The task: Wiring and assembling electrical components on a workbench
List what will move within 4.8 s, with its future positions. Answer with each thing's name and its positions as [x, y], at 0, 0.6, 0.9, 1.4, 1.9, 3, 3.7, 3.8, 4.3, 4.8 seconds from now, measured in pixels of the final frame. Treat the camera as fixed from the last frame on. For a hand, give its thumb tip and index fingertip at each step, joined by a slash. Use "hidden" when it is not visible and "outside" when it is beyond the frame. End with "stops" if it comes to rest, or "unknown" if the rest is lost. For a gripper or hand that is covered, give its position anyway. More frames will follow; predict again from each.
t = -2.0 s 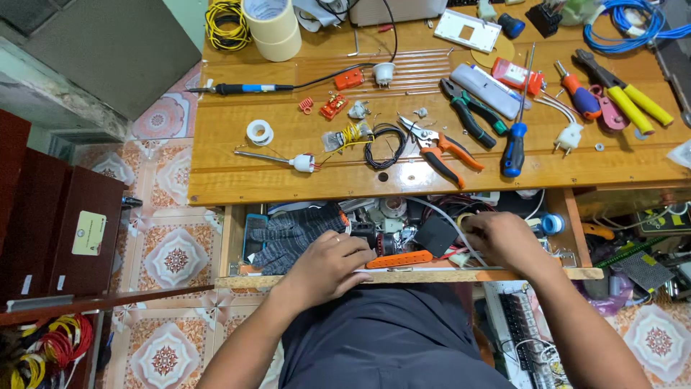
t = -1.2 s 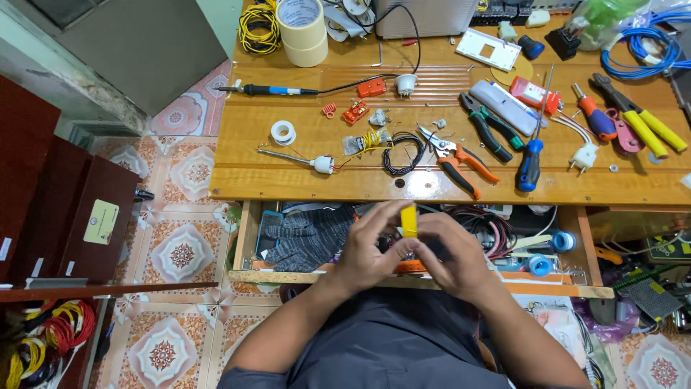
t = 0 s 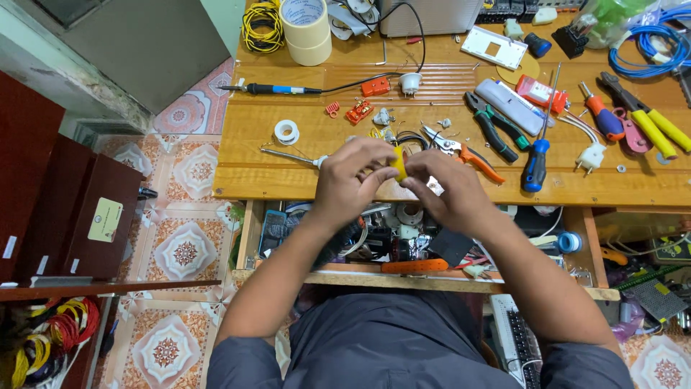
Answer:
yellow electrical tape roll: [398, 164] [396, 181] [402, 178] [400, 183] [396, 183] [399, 177] [404, 172] stops
left hand: [397, 167]/[398, 154] [392, 174]/[385, 176] [373, 153]/[373, 161] [395, 178]/[396, 171] [392, 174]/[390, 175] [391, 173]/[392, 170] [401, 170]/[402, 162] [398, 169]/[397, 162] [388, 165]/[391, 171] [401, 173]/[396, 159]
right hand: [403, 178]/[401, 171] [404, 188]/[402, 184] [413, 183]/[410, 180] [407, 185]/[402, 187] [401, 188]/[401, 185] [403, 186]/[404, 180] [411, 179]/[409, 175] stops

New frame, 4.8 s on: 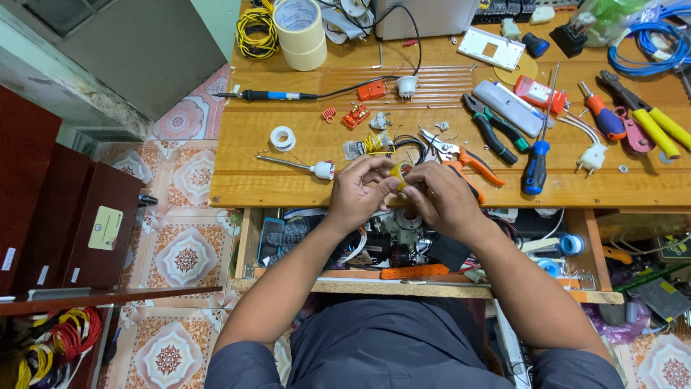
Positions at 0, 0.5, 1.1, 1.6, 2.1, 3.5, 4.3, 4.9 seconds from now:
yellow electrical tape roll: [401, 177] [397, 179] [401, 176] [396, 180] [402, 192] [372, 128] [382, 112] [360, 155]
left hand: [397, 180]/[392, 165] [386, 172]/[386, 172] [380, 165]/[390, 162] [384, 165]/[383, 170] [391, 176]/[385, 185] [345, 169]/[340, 166] [341, 154]/[341, 145] [342, 158]/[340, 134]
right hand: [406, 186]/[403, 179] [402, 188]/[401, 182] [408, 183]/[406, 179] [402, 190]/[401, 183] [405, 205]/[410, 195] [367, 150]/[377, 134] [373, 132]/[374, 124] [362, 162]/[359, 161]

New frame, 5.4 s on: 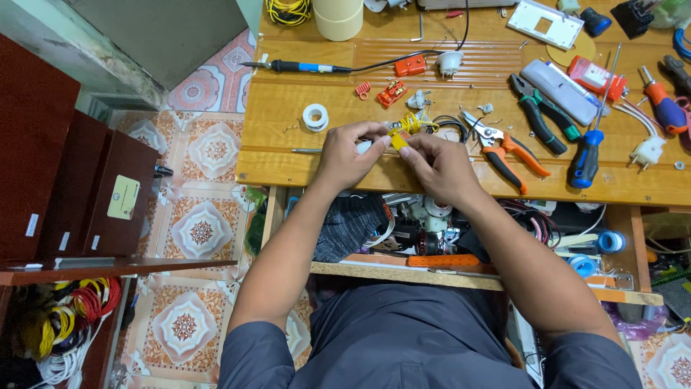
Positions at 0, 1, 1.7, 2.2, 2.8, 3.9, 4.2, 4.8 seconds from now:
yellow electrical tape roll: [398, 142] [398, 148] [393, 128] [392, 132] [387, 129] [406, 150] [407, 146] [428, 135]
left hand: [387, 140]/[390, 129] [382, 137]/[388, 133] [385, 152]/[385, 142] [386, 149]/[381, 147] [382, 147]/[378, 144] [387, 147]/[391, 138] [393, 149]/[393, 140] [395, 150]/[395, 127]
right hand: [403, 150]/[399, 147] [396, 170]/[398, 145] [388, 144]/[402, 115] [396, 149]/[397, 117] [389, 148]/[395, 135] [400, 162]/[404, 150] [407, 159]/[411, 151] [438, 141]/[438, 134]

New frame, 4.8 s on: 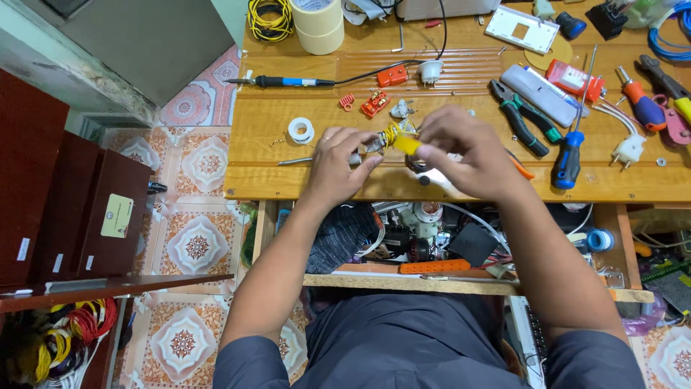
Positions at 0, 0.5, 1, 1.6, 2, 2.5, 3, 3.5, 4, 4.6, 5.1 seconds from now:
yellow electrical tape roll: [407, 145] [432, 174] [428, 166] [433, 174] [411, 178] [394, 198] [416, 176] [412, 179] [408, 182] [418, 162] [406, 208]
left hand: [378, 160]/[377, 137] [426, 183]/[434, 158] [440, 186]/[434, 168] [444, 192]/[440, 181] [436, 184]/[415, 173] [423, 191]/[414, 190] [413, 171]/[407, 172] [441, 188]/[434, 180] [434, 179]/[426, 178] [451, 149]/[458, 153] [413, 208]/[407, 208]
right hand: [417, 150]/[417, 143] [451, 174]/[439, 172] [438, 172]/[441, 142] [454, 155]/[454, 155] [470, 149]/[471, 153] [483, 147]/[480, 151] [446, 180]/[453, 142] [435, 186]/[444, 161] [433, 180]/[436, 173] [469, 182]/[472, 188] [533, 136]/[543, 140]

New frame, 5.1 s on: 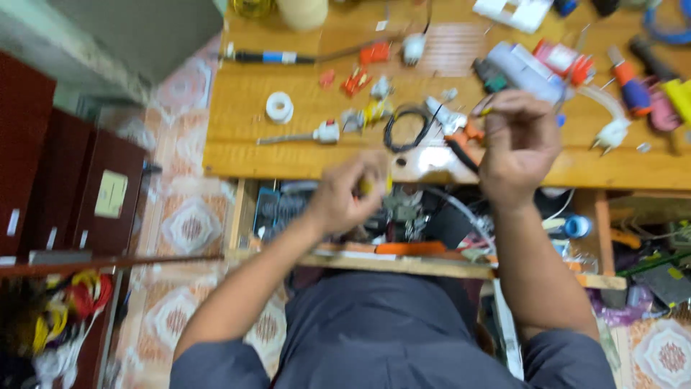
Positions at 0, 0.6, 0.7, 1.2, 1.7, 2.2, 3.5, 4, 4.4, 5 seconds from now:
yellow electrical tape roll: [375, 185] [392, 208] [395, 211] [406, 226] stops
metal probe with white switch body and yellow wire: [327, 132] [327, 132] [327, 132] [319, 128] [318, 131] [316, 130] [301, 135] [305, 132] stops
strip of yellow tape: [485, 111] [452, 118] [447, 120] [389, 144] [395, 121] [376, 100] [324, 121] [327, 115] [329, 112] [335, 102]
left hand: [380, 185]/[374, 184] [411, 241]/[408, 231] [413, 234]/[414, 224] [348, 116]/[347, 104] [350, 135]/[348, 112] [351, 133]/[344, 100] [338, 130]/[324, 87] [339, 129]/[327, 89] [342, 128]/[324, 88] [343, 129]/[322, 92]
right hand: [494, 110]/[504, 115] [458, 118]/[463, 115] [449, 122]/[454, 111] [395, 145]/[396, 121] [396, 131]/[405, 97] [377, 111]/[393, 62] [335, 113]/[329, 89] [339, 111]/[329, 82] [337, 111]/[329, 70] [335, 97]/[329, 83]

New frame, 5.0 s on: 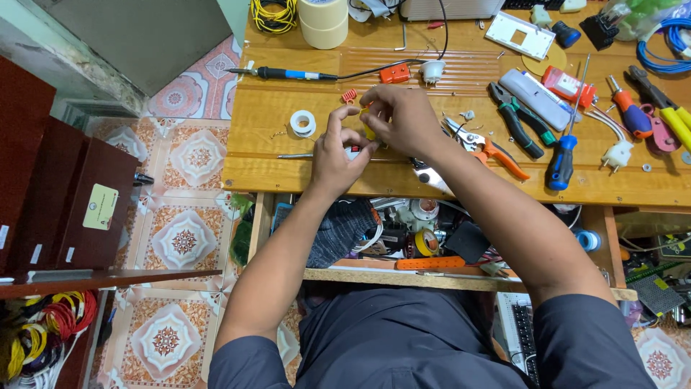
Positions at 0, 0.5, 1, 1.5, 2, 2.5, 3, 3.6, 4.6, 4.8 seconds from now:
strip of yellow tape: [367, 121] [367, 130] [367, 134] [368, 124] [368, 122] [372, 129] [375, 136] [376, 147] [376, 156] [380, 156]
left hand: [375, 147]/[358, 111] [372, 151]/[353, 109] [374, 155]/[355, 104] [372, 151]/[356, 107] [373, 146]/[367, 141] [368, 138]/[367, 136] [370, 143]/[371, 139] [370, 148]/[369, 144] stops
right hand: [367, 117]/[362, 103] [364, 130]/[363, 102] [370, 136]/[358, 103] [375, 137]/[360, 100] [375, 132]/[363, 101] [378, 127]/[368, 102] [386, 133]/[378, 125] [387, 138]/[371, 129] [379, 149]/[377, 145] [382, 148]/[380, 147]

